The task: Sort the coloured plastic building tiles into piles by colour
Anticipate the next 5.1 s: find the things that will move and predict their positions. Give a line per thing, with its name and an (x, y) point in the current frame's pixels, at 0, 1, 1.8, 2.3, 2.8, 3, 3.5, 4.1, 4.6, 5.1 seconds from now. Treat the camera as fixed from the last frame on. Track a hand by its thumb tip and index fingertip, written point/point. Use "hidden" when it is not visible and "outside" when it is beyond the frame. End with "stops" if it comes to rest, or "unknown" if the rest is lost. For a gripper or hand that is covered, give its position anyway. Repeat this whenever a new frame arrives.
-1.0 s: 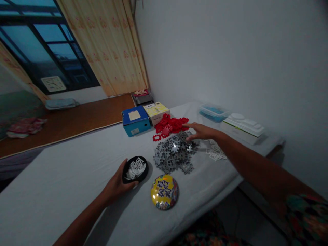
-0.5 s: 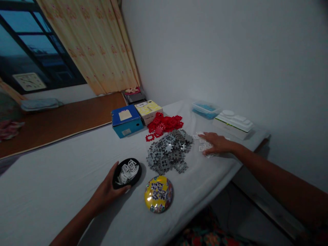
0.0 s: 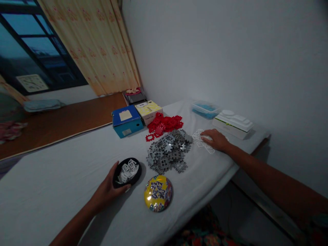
handful of white tiles: (206, 140) (207, 132) (140, 146) (106, 181) hidden hidden hidden hidden hidden hidden
handful of white tiles: hidden hidden hidden hidden (209, 149) (209, 149) (215, 140) (208, 137) (213, 140) (213, 130)
left hand: (127, 182)/(118, 161) (129, 182)/(119, 161) (133, 185)/(121, 161) (134, 186)/(121, 160) (134, 185)/(123, 161) (133, 185)/(122, 161) (131, 181)/(119, 161) stops
right hand: (203, 139)/(201, 136) (204, 134)/(203, 131) (150, 143)/(153, 138) (123, 170)/(119, 168) (127, 176)/(122, 177) (132, 166)/(128, 164) (212, 149)/(213, 131) (202, 139)/(199, 137) (210, 144)/(206, 139) (210, 131)/(208, 129)

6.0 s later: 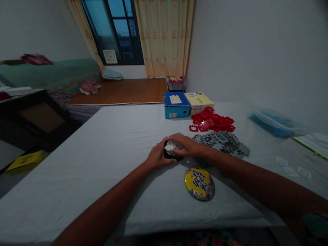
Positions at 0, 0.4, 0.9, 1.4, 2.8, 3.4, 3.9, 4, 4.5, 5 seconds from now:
round black tin: (175, 149) (176, 150) (180, 152) (180, 149) (178, 149) (178, 150) (177, 149) (176, 150) stops
small bunch of white tiles: (292, 169) (292, 169) (292, 169) (292, 169) (279, 158) (180, 141) hidden hidden hidden hidden
right hand: (174, 152)/(165, 142) (187, 150)/(179, 139) (180, 140)/(174, 138) (213, 140)/(205, 137) (266, 153)/(272, 155) (180, 143)/(180, 140) (189, 151)/(185, 145) (189, 150)/(184, 144) (178, 152)/(175, 145) (181, 148)/(175, 146)

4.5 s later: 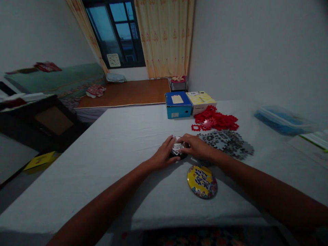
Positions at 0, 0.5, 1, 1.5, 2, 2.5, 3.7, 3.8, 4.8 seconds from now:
round yellow patterned lid: (202, 182) (202, 182) (202, 182) (202, 182) (202, 182) (202, 182) (202, 182) (202, 182) (176, 146)
left hand: (179, 160)/(177, 138) (178, 158)/(176, 138) (181, 155)/(181, 140) (176, 152)/(182, 147) (174, 147)/(180, 143) outside/(132, 240) (178, 144)/(178, 144) (175, 149)/(176, 149) (172, 158)/(170, 134)
right hand: (180, 151)/(177, 144) (183, 148)/(177, 145) (188, 141)/(180, 138) (184, 156)/(174, 136) (182, 160)/(175, 137) (184, 161)/(177, 136) (184, 144)/(183, 140) (185, 144)/(184, 141) (177, 157)/(171, 139)

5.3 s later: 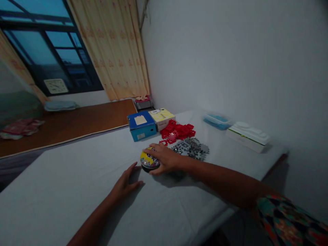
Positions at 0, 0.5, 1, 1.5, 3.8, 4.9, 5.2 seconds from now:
round black tin: (149, 166) (208, 131) (196, 122) hidden (200, 124) stops
round yellow patterned lid: (150, 159) (208, 127) (196, 119) hidden (200, 120) stops
large bunch of grey tiles: (190, 150) (190, 150) (190, 150) (190, 150) (190, 150) (185, 153) (183, 149)
left hand: (141, 181)/(138, 163) (138, 178)/(136, 165) (136, 180)/(136, 167) (139, 178)/(138, 168) (119, 220)/(123, 193) (183, 173)/(177, 144) (182, 166)/(175, 140)
right hand: (151, 175)/(143, 151) (205, 133)/(206, 123) (193, 124)/(196, 117) (188, 121)/(189, 116) (192, 139)/(190, 139) (184, 157)/(180, 148) (182, 150)/(179, 145)

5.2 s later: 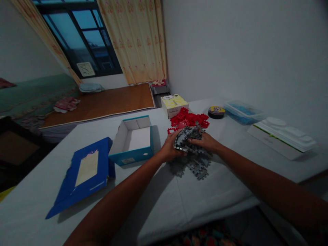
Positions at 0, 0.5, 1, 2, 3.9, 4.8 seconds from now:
teal cardboard shoebox: (133, 142) (133, 142) (133, 142) (133, 142) (133, 152) (134, 150)
large bunch of grey tiles: (189, 140) (170, 123) (134, 131) (141, 139) (138, 146) (138, 146)
small bunch of grey tiles: hidden hidden hidden (149, 125) (160, 126) (179, 139)
left hand: (186, 157)/(183, 129) (168, 138)/(161, 110) (135, 144)/(129, 123) (138, 141)/(139, 142) (117, 146)/(119, 142) (118, 143)/(118, 138)
right hand: (188, 141)/(186, 135) (167, 122)/(167, 116) (131, 126)/(132, 125) (144, 129)/(147, 131) (156, 132)/(157, 125) (177, 144)/(180, 135)

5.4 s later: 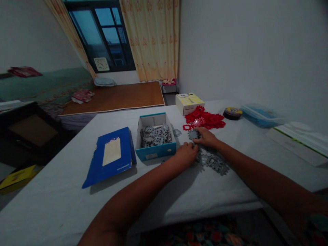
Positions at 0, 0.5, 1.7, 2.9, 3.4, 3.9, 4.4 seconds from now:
small bunch of grey tiles: (194, 135) (198, 131) (180, 131) (196, 134) (186, 148) (183, 146) (184, 154)
left hand: (195, 154)/(197, 150) (191, 145)/(198, 136) (147, 141)/(150, 130) (146, 202)/(153, 198) (163, 138)/(166, 140) unknown
right hand: (194, 140)/(193, 130) (196, 135)/(195, 130) (178, 134)/(176, 128) (197, 135)/(194, 132) (187, 169)/(180, 151) (184, 175)/(177, 150) (184, 167)/(178, 150)

